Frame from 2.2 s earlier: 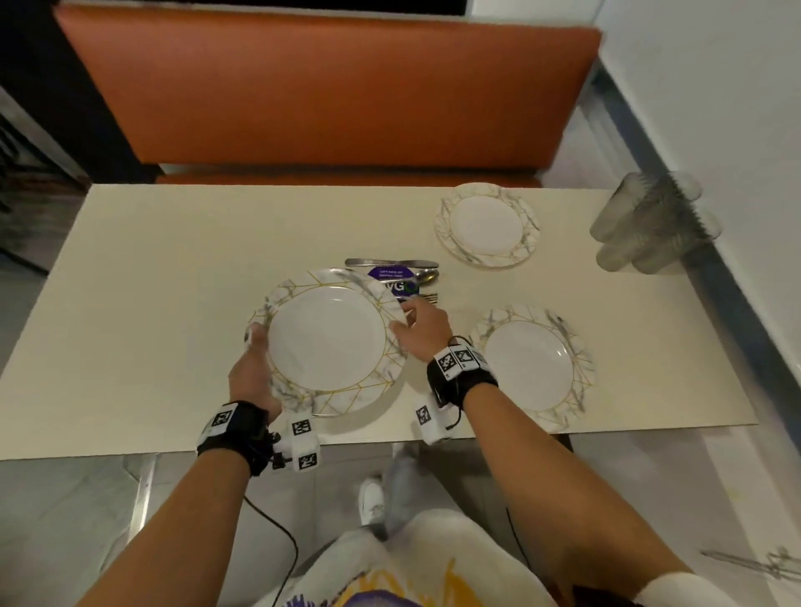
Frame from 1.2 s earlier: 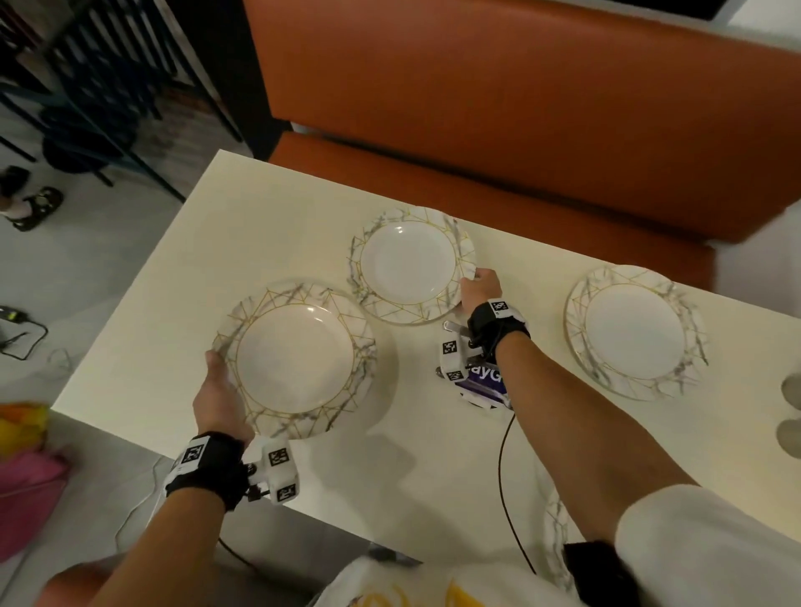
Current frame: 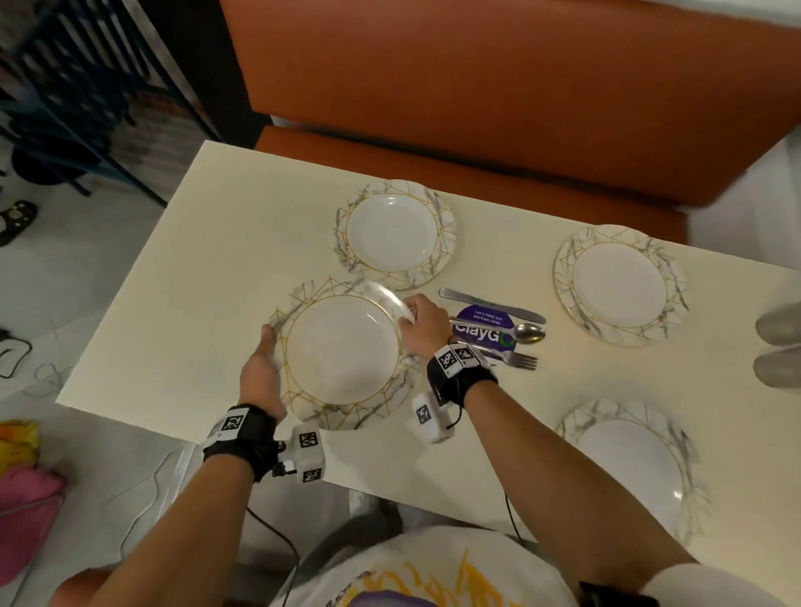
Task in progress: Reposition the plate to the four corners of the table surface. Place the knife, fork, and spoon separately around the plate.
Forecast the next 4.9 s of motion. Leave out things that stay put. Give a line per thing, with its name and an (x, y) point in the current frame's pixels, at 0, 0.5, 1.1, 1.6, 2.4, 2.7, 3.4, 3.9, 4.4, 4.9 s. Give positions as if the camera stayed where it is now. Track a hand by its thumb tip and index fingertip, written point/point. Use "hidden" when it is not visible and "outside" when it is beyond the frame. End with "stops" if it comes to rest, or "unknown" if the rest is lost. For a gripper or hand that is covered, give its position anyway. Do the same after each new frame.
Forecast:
white marble-rimmed plate: (343, 352) (347, 400) (339, 405) stops
silver table knife: hidden hidden hidden hidden hidden hidden hidden hidden (444, 407) (426, 431)
silver table knife: (492, 305) (492, 305) (492, 305) (492, 305) (495, 308) (493, 308) (504, 268) (466, 291) (399, 355) (380, 369)
left hand: (277, 327)/(295, 331) (288, 389)/(284, 370) (281, 382)/(276, 363) (366, 339)/(373, 329) (475, 300)/(484, 300) (475, 304)/(483, 301) (480, 284)/(481, 281) (464, 310)/(463, 308) (399, 379)/(399, 375) (378, 394)/(377, 389)
right hand: (402, 315)/(403, 306) (413, 391)/(423, 375) (409, 399)/(420, 383) (506, 358)/(499, 347) (515, 311)/(516, 308) (513, 316)/(515, 305) (530, 260)/(532, 239) (471, 287)/(471, 291) (442, 400)/(444, 408) (427, 417)/(439, 420)

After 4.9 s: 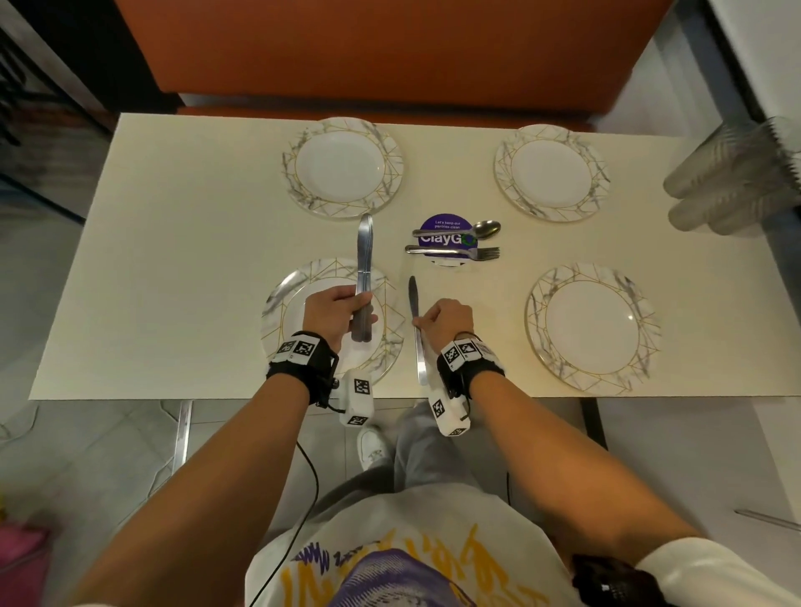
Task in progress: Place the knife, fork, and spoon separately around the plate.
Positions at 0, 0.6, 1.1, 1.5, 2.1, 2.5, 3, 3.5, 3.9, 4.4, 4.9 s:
silver table knife: hidden hidden hidden hidden (677, 310) (659, 331) stops
silver table knife: (363, 278) (367, 275) (396, 277) (479, 263) (597, 248) (602, 256) (602, 260) (605, 263) (608, 252) (549, 233) (481, 168)
left hand: (367, 299)/(365, 298) (371, 295)/(367, 294) (396, 295)/(396, 292) (479, 282)/(477, 280) (595, 273)/(604, 266) (603, 282)/(609, 274) (602, 283)/(606, 275) (596, 286)/(603, 277) (596, 277)/(601, 269) (532, 261)/(527, 250) (472, 165)/(466, 158)
right hand: (416, 318)/(427, 320) (416, 331)/(413, 299) (433, 291)/(432, 279) (487, 257)/(488, 259) (685, 294)/(686, 306) (667, 323)/(672, 324) (672, 331)/(661, 303) (678, 316)/(672, 290) (653, 222)/(646, 214) (582, 203)/(580, 199) (518, 215)/(515, 210)

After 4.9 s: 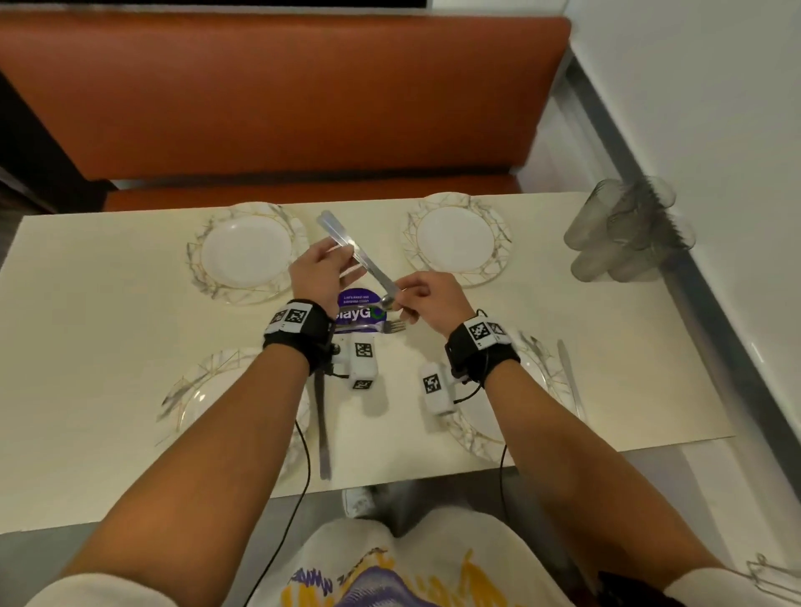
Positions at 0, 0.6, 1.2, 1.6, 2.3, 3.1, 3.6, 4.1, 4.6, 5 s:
silver table knife: hidden (387, 232) (390, 246) (389, 251) (392, 243) stops
silver table knife: (359, 255) (413, 240) (447, 232) (450, 230) (406, 221) (198, 242) (177, 255) (185, 256) stops
left hand: (349, 254)/(346, 246) (383, 239)/(384, 228) (389, 249)/(382, 250) (388, 256)/(379, 256) (370, 227)/(378, 226) (190, 253)/(190, 244) (168, 262)/(174, 256) (179, 263)/(179, 263) stops
right hand: (401, 297)/(398, 291) (431, 269)/(431, 266) (464, 261)/(463, 257) (466, 259)/(465, 255) (419, 253)/(420, 248) (230, 287)/(230, 281) (256, 281)/(250, 276) (264, 277)/(255, 273) (266, 280)/(257, 274) (269, 280)/(261, 276)

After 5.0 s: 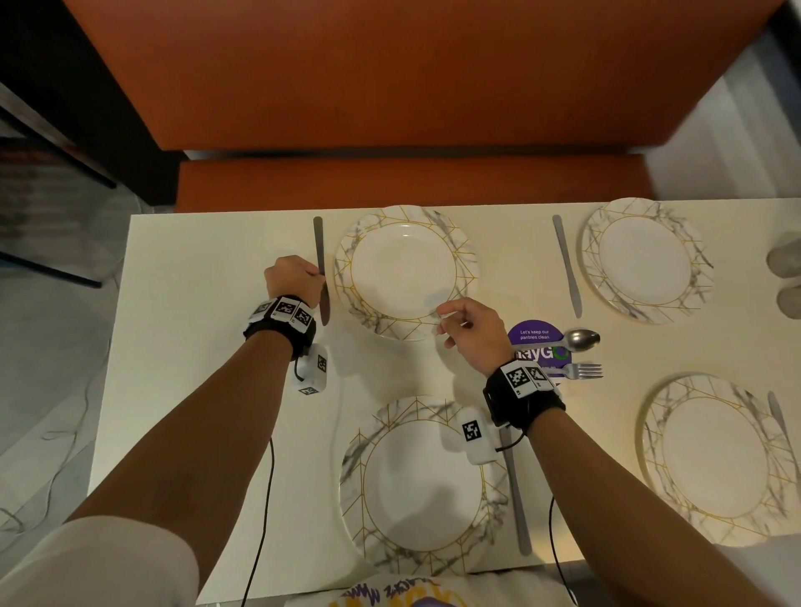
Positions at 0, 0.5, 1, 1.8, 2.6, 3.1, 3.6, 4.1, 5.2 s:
silver spoon: hidden hidden hidden hidden hidden (586, 436) (549, 477) (540, 480) (572, 488)
silver spoon: (558, 342) (558, 342) (558, 342) (548, 343) (560, 333) (508, 416) (461, 436) (472, 434) (653, 428)
left hand: (321, 277)/(319, 274) (321, 276)/(320, 275) (376, 262)/(365, 267) (547, 343)/(552, 335) (583, 351)/(580, 348) (529, 436)/(525, 428) (477, 456)/(476, 447) (489, 455)/(487, 449) (693, 459)/(673, 448)
right hand: (453, 321)/(440, 314) (452, 324)/(440, 317) (500, 327)/(487, 317) (590, 337)/(590, 340) (585, 325)/(585, 322) (574, 412)/(572, 426) (544, 462)/(541, 460) (531, 473)/(539, 468) (691, 433)/(677, 432)

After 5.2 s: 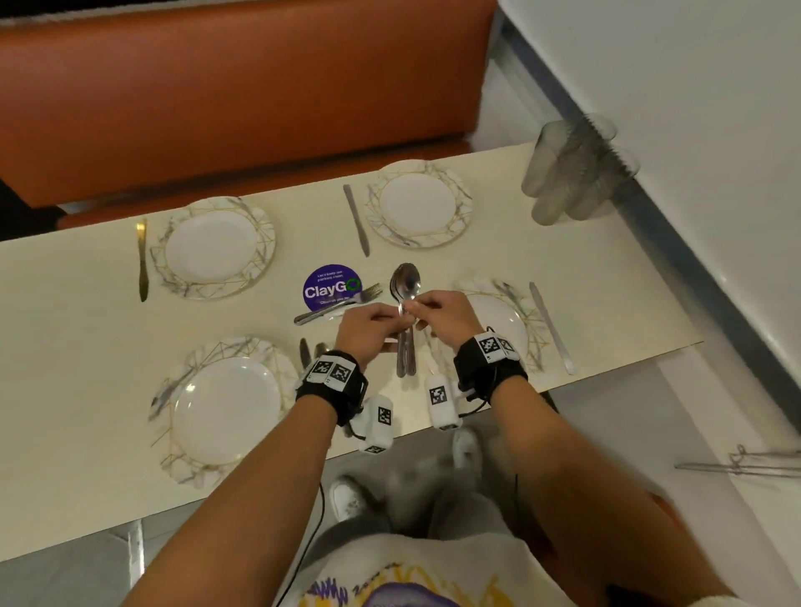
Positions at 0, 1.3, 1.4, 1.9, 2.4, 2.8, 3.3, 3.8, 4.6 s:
silver spoon: (404, 314) (488, 292) (487, 292) (480, 282) (421, 280) (371, 271) (350, 231) (358, 209) (398, 208)
left hand: (410, 320)/(404, 318) (485, 297)/(496, 294) (485, 297)/(496, 294) (478, 287)/(488, 286) (420, 288)/(429, 282) (356, 281)/(347, 271) (351, 239)/(352, 230) (358, 220)/(357, 214) (343, 220)/(343, 224)
right hand: (408, 302)/(409, 307) (564, 315)/(569, 318) (565, 316)/(570, 320) (546, 274)/(543, 280) (426, 256)/(427, 263) (392, 248)/(395, 251) (366, 259)/(372, 251) (362, 229)/(369, 227) (400, 224)/(404, 223)

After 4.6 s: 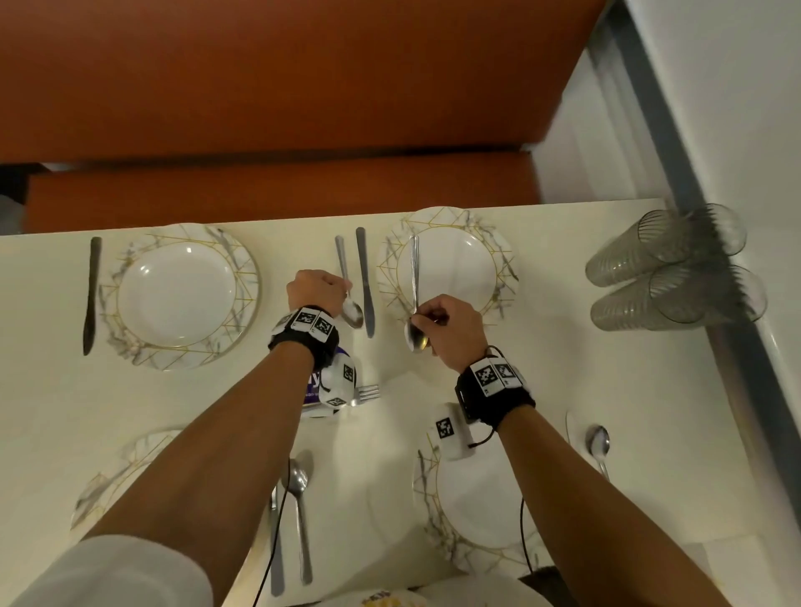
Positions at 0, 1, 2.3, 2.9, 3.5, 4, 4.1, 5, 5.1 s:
silver spoon: (416, 294) (416, 294) (255, 314) (31, 308) (56, 296) (51, 297) (51, 297) (13, 312) (13, 312)
left hand: (345, 281)/(345, 284) (343, 294)/(339, 269) (261, 328)/(266, 322) (49, 318)/(48, 316) (58, 302)/(61, 308) (52, 302)/(59, 308) (51, 303)/(58, 308) (150, 337)/(151, 338) (198, 356)/(199, 357)
right hand: (415, 316)/(420, 316) (418, 317)/(423, 315) (267, 336)/(273, 333) (124, 366)/(114, 366) (152, 353)/(145, 350) (153, 350)/(145, 346) (154, 350)/(145, 348) (248, 372)/(241, 367) (280, 379)/(272, 375)

